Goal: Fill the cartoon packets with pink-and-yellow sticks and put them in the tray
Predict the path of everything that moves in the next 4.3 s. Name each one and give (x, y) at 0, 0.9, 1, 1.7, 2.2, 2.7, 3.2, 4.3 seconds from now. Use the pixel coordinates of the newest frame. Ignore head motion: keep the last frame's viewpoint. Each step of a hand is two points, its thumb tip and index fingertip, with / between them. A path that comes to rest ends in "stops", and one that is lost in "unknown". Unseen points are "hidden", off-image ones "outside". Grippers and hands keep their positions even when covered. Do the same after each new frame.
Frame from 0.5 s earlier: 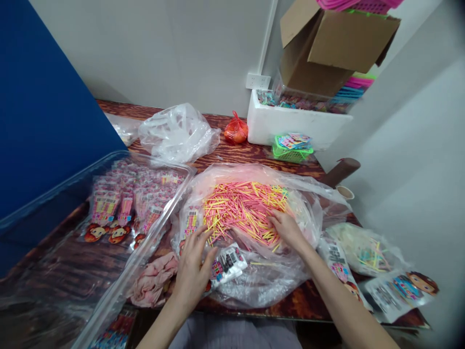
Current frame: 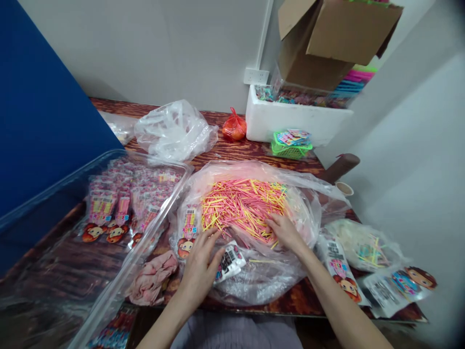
small bunch of pink-and-yellow sticks: hidden (252, 261) (253, 260) (282, 270) (265, 271) (254, 260) (265, 251) (259, 264)
left hand: (222, 247)/(225, 233) (224, 259)/(228, 247) (224, 262)/(228, 248) (218, 252)/(221, 245) (218, 253)/(222, 252) (216, 252)/(219, 255) (217, 253)/(220, 253) (211, 249)/(216, 246)
right hand: (268, 220)/(269, 228) (247, 258)/(241, 266) (248, 259)/(242, 266) (273, 271)/(268, 276) (264, 271)/(261, 280) (257, 260)/(253, 263) (260, 251)/(256, 250) (251, 264)/(244, 270)

